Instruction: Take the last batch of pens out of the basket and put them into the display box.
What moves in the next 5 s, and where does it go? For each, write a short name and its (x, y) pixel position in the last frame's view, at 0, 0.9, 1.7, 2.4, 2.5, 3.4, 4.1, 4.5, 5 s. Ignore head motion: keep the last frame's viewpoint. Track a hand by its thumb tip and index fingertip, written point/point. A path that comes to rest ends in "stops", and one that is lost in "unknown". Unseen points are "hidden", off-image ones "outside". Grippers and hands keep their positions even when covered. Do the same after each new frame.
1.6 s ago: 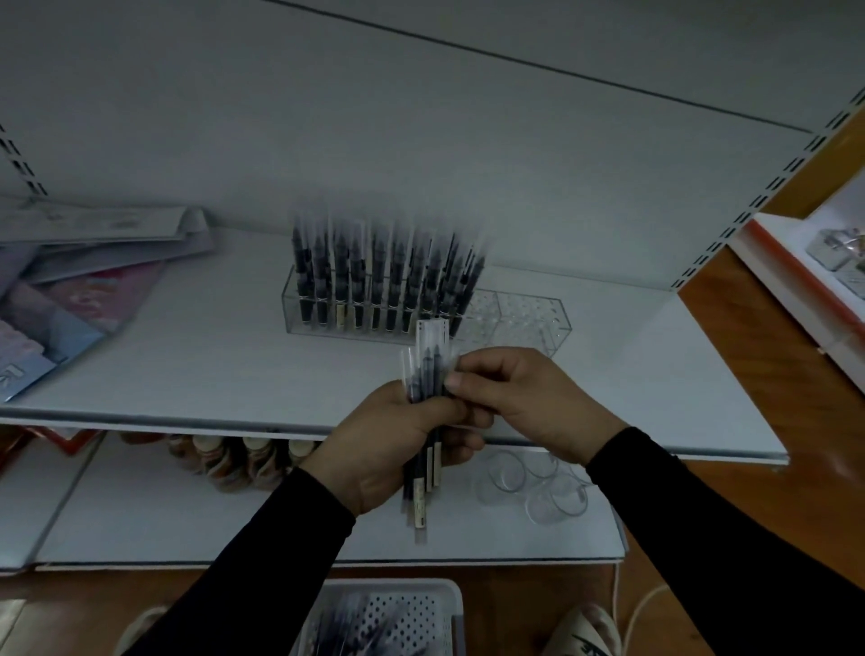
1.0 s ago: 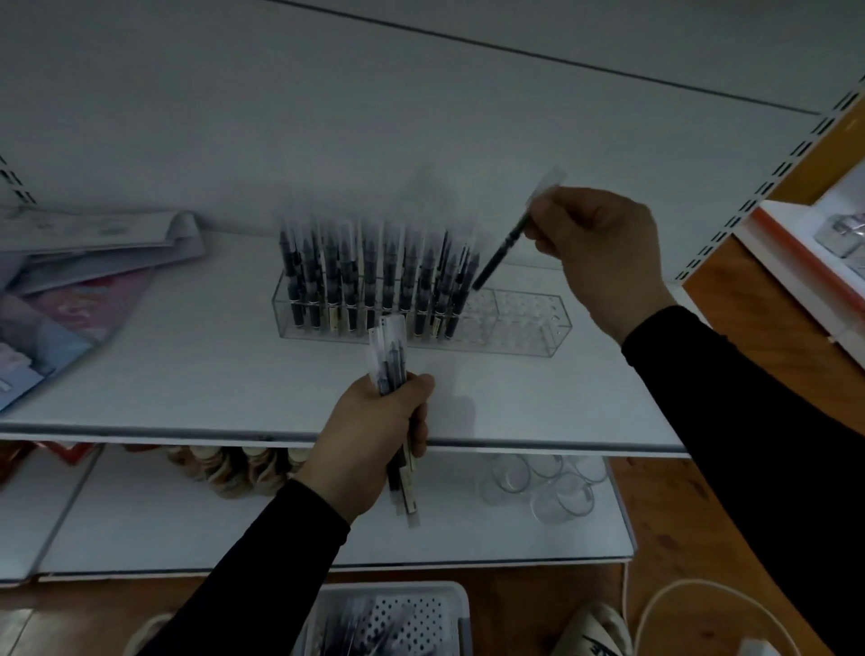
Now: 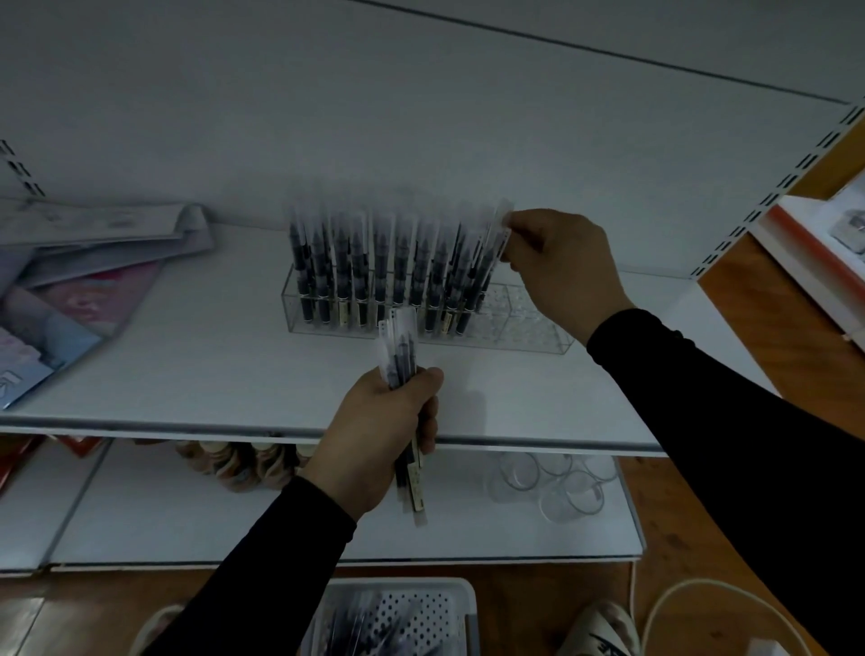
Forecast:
small bunch of black pens: (406, 408) (430, 432) (410, 420) (409, 418) (408, 419) (422, 440) (409, 423) stops
black pen with clear cap: hidden (459, 404) (520, 232) (505, 244) (501, 259) hidden hidden hidden hidden
black pen with clear cap: hidden hidden hidden hidden hidden (440, 415) (530, 246) (507, 266) (495, 281)
left hand: (437, 369)/(430, 393) (480, 397)/(497, 404) (449, 377)/(463, 390) (448, 375)/(462, 389) (447, 376)/(462, 388) (473, 389)/(473, 412) (438, 373)/(458, 387) stops
right hand: (508, 227)/(500, 244) (454, 368)/(466, 398) (534, 205)/(531, 216) (521, 217)/(522, 249) (516, 234)/(514, 262) (451, 360)/(445, 371) (556, 203)/(550, 201) (521, 233)/(517, 234) (506, 262)/(503, 259)

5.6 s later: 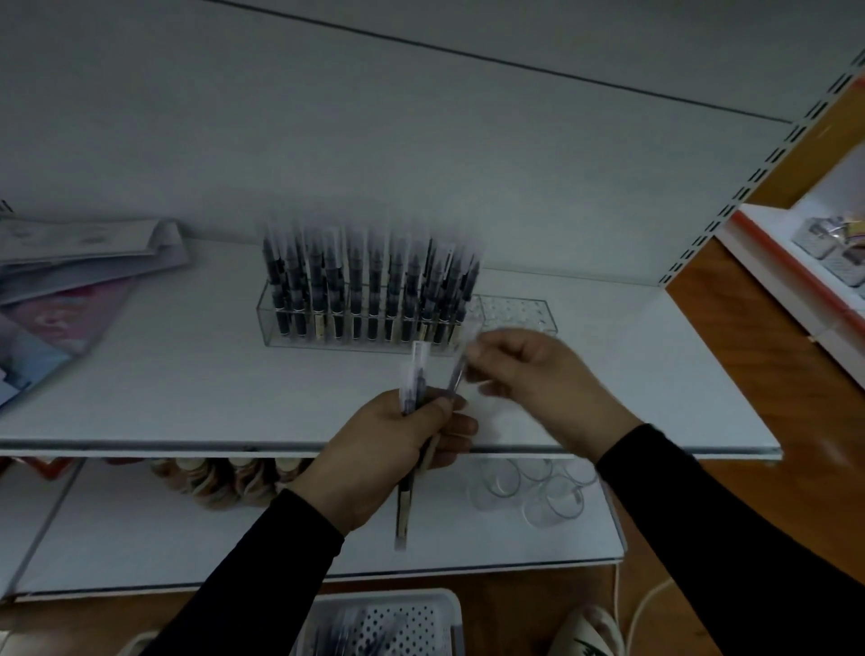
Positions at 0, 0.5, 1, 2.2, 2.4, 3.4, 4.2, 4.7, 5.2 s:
small bunch of black pens: (409, 444) (396, 434) (390, 436) (420, 446) (428, 451) hidden hidden hidden hidden
black pen with clear cap: (450, 394) (513, 241) (504, 240) (477, 277) (477, 277) hidden hidden hidden hidden
black pen with clear cap: hidden hidden hidden (438, 412) (446, 417) (492, 268) (480, 282) (480, 282) hidden
black pen with clear cap: hidden hidden hidden hidden hidden (405, 421) (428, 426) (493, 328) (515, 256)
left hand: (445, 396)/(469, 405) (418, 390)/(436, 400) (417, 386)/(430, 399) (451, 400)/(479, 397) (460, 404)/(488, 405) (414, 394)/(428, 380) (455, 401)/(466, 387) (432, 400)/(403, 368) (405, 413)/(367, 386)
right hand: (466, 349)/(460, 358) (541, 200)/(527, 212) (531, 199)/(518, 210) (454, 380)/(440, 388) (453, 383)/(443, 393) (506, 238)/(500, 248) (429, 369)/(435, 381) (514, 289)/(510, 294) (539, 219)/(533, 226)

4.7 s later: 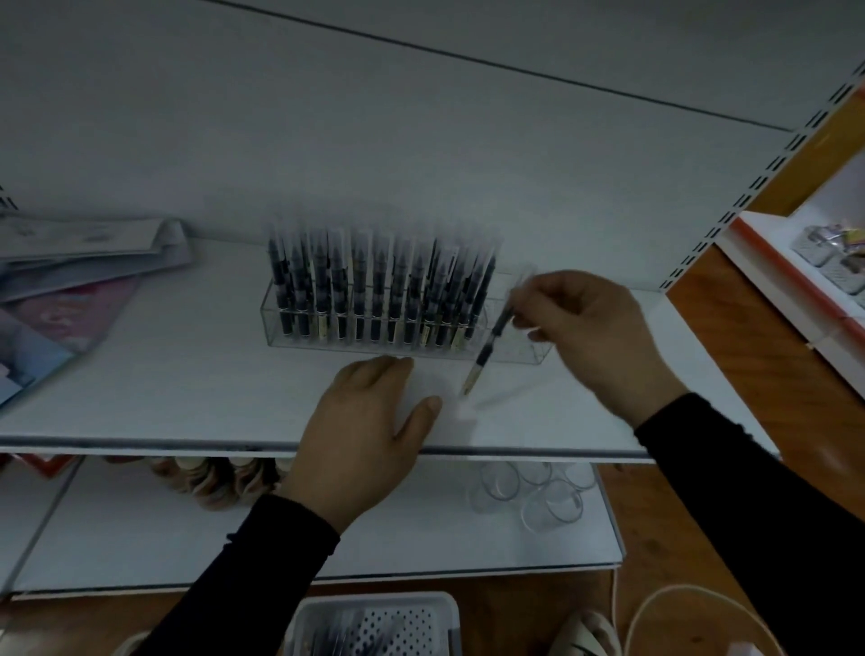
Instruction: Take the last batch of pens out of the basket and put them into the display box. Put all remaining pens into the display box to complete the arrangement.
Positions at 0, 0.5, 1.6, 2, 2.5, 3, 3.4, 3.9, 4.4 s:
large bunch of black pens: (351, 637) (351, 637) (351, 637) (351, 637) (351, 637) outside (380, 651) (385, 652) (376, 642)
black pen with clear cap: (496, 331) (519, 260) (488, 301) (488, 301) hidden hidden hidden hidden hidden
left hand: (435, 402)/(406, 370) (407, 414)/(370, 387) (407, 412)/(368, 381) (417, 517)/(406, 487) outside outside/(340, 640) outside/(362, 641) outside/(358, 642) outside
right hand: (518, 293)/(514, 298) (543, 224)/(537, 230) (518, 321)/(516, 322) (463, 559)/(459, 561) (421, 641)/outside (419, 649)/(409, 652) (422, 633)/(397, 650) (397, 654)/outside (408, 643)/(397, 647)

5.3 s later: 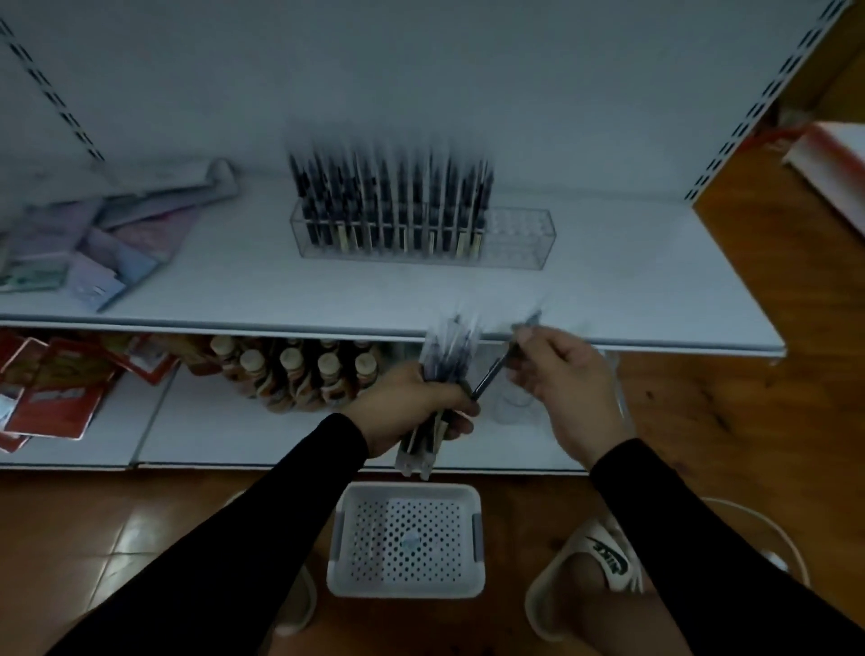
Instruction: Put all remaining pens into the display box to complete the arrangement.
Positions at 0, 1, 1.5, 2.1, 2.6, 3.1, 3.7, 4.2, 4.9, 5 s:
large bunch of black pens: (435, 396) (389, 276) (406, 281) (440, 302) (463, 318) (437, 299) (435, 296) (435, 296) (445, 304) (446, 302)
black pen with clear cap: (500, 361) (519, 154) (501, 176) (494, 179) (494, 179) (494, 179) hidden hidden hidden hidden
black pen with clear cap: hidden hidden hidden hidden (489, 302) (540, 167) (509, 168) (498, 190) hidden hidden
black pen with clear cap: hidden hidden hidden hidden hidden hidden hidden hidden (468, 281) (480, 267)
left hand: (469, 403)/(471, 404) (423, 278)/(420, 277) (439, 284)/(437, 279) (471, 308)/(468, 306) (496, 322)/(500, 318) (469, 293)/(470, 295) (468, 292)/(466, 295) (468, 290)/(466, 293) (480, 295)/(483, 294) (483, 288)/(477, 299)
right hand: (519, 331)/(508, 335) (528, 139)/(526, 141) (510, 160)/(507, 169) (490, 219)/(488, 232) (496, 273)/(497, 269) (564, 135)/(558, 136) (526, 132)/(523, 129) (509, 165)/(507, 165) (466, 253)/(468, 265) (485, 238)/(484, 254)

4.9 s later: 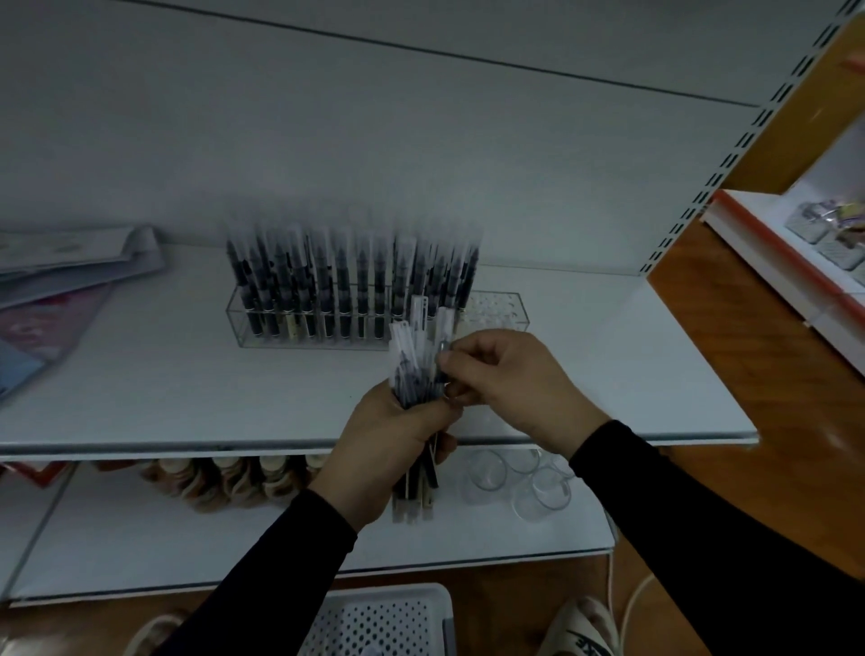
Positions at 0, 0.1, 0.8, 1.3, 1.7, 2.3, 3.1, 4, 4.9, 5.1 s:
large bunch of black pens: (415, 411) (416, 410) (409, 413) (408, 412) (408, 411) (417, 413) (417, 414) (414, 412) (422, 429) (424, 432)
black pen with clear cap: (441, 385) (454, 369) (494, 253) (471, 287) (468, 290) hidden hidden hidden hidden hidden
black pen with clear cap: hidden hidden hidden hidden hidden (438, 413) (529, 246) (484, 263) stops
left hand: (455, 401)/(458, 400) (458, 393)/(452, 407) (440, 399)/(436, 417) (438, 397)/(433, 416) (441, 397)/(438, 410) (453, 393)/(465, 397) (450, 400)/(446, 411) (448, 398)/(444, 411) (462, 415)/(458, 429) (464, 421)/(459, 436)
right hand: (438, 354)/(440, 367) (458, 335)/(458, 353) (506, 234)/(501, 246) (482, 272)/(477, 277) (481, 291)/(481, 307) (447, 368)/(438, 380) (548, 218)/(537, 238) (490, 240)/(497, 266) (445, 351)/(438, 357) (471, 319)/(460, 334)

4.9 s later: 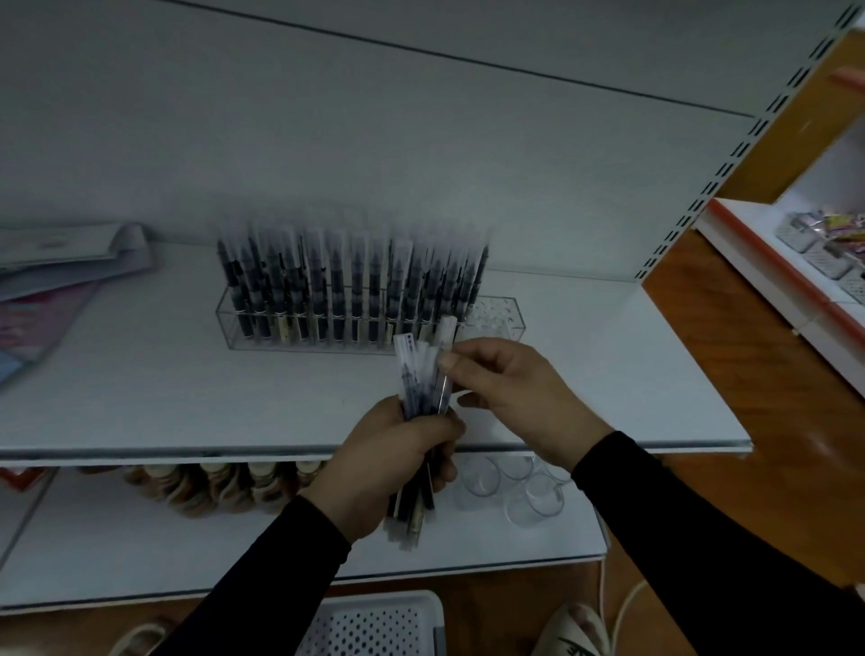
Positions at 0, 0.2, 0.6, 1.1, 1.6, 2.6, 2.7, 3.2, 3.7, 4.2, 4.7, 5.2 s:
large bunch of black pens: (416, 436) (418, 439) (421, 449) (412, 441) (411, 439) (408, 430) (409, 430) (410, 434) (402, 423) stops
black pen with clear cap: (441, 392) (443, 377) (497, 318) (527, 255) (512, 251) (479, 288) (481, 288) (479, 286) (479, 286) hidden hidden hidden
black pen with clear cap: hidden hidden hidden hidden hidden hidden hidden (431, 414) (482, 358) (522, 258) (491, 282) (484, 295)
left hand: (457, 422)/(453, 437) (459, 428)/(454, 443) (464, 436)/(457, 452) (475, 419)/(444, 440) (463, 405)/(434, 431) (459, 402)/(422, 419) (461, 403)/(425, 419) (474, 408)/(451, 391) (440, 376)/(428, 405) stops
right hand: (441, 356)/(433, 363) (467, 324)/(456, 339) (522, 271)/(509, 286) (552, 224)/(539, 235) (532, 224)/(525, 224) (496, 260)/(495, 279) (493, 266)/(492, 277) (434, 359)/(448, 388) (511, 293)/(496, 307) (557, 209)/(546, 217) (511, 251)/(508, 247) (500, 271)/(502, 273)

